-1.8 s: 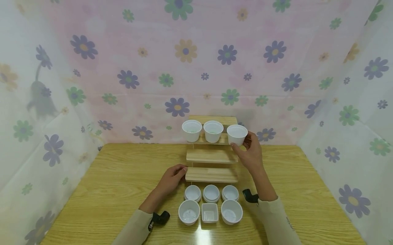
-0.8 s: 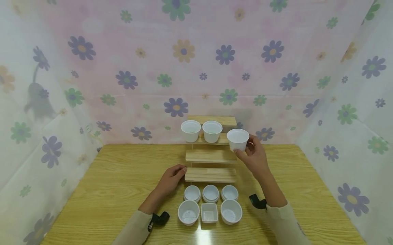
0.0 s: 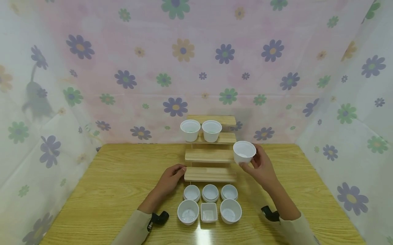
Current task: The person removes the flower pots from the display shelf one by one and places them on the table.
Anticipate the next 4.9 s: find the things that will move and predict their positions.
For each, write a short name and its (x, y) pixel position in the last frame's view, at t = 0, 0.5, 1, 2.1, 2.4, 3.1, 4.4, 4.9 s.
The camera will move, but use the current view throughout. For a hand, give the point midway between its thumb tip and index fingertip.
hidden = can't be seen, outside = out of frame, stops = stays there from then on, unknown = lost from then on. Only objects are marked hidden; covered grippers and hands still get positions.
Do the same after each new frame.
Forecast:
round white plastic flower pot: (244, 152) (246, 159) (250, 165) (254, 185) (253, 187) stops
right hand: (239, 154) (244, 157) (246, 165) (249, 185) (248, 188) (246, 190) (244, 183) (245, 177)

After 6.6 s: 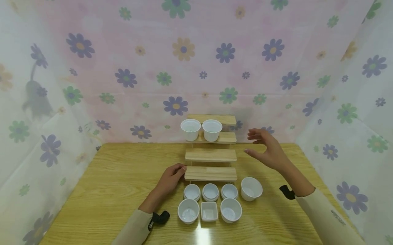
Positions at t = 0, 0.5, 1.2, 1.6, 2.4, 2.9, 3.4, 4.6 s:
round white plastic flower pot: (212, 130) (212, 130) (212, 130) (212, 130) (212, 130) (212, 130) (217, 131) (232, 143)
right hand: (243, 140) (233, 134) (221, 128) (216, 127) (205, 127) (204, 128) (209, 130) (223, 142)

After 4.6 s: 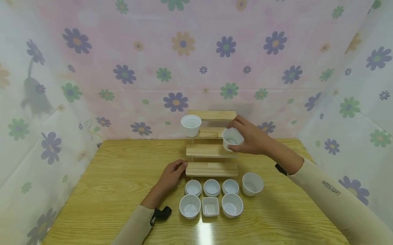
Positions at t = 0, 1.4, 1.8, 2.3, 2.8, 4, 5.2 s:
round white plastic flower pot: (233, 140) (248, 154) (253, 157) (261, 159) (266, 162) (275, 177) (275, 183)
right hand: (223, 138) (238, 154) (243, 157) (250, 158) (256, 162) (265, 176) (266, 182)

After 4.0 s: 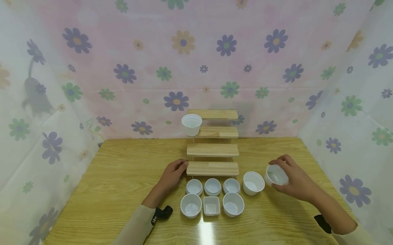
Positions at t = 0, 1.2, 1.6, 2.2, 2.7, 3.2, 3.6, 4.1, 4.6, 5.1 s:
right hand: (266, 175) (267, 181) (266, 181) (265, 179) (265, 174) (262, 167) (260, 161) (257, 154) (252, 146) (245, 137)

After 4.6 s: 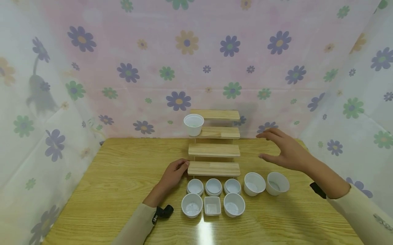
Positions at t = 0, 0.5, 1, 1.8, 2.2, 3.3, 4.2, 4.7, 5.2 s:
right hand: (254, 147) (247, 138) (239, 131) (221, 123) (213, 121) (189, 120) (180, 123) (181, 122) (185, 121)

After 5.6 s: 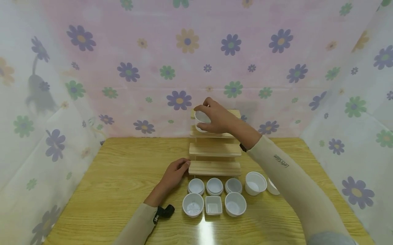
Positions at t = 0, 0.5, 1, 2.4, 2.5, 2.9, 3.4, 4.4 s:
round white plastic flower pot: (203, 121) (210, 120) (217, 123) (237, 136) (239, 137) (245, 141) (253, 147) (273, 158)
right hand: (192, 118) (198, 117) (205, 120) (225, 132) (226, 133) (232, 138) (241, 144) (263, 154)

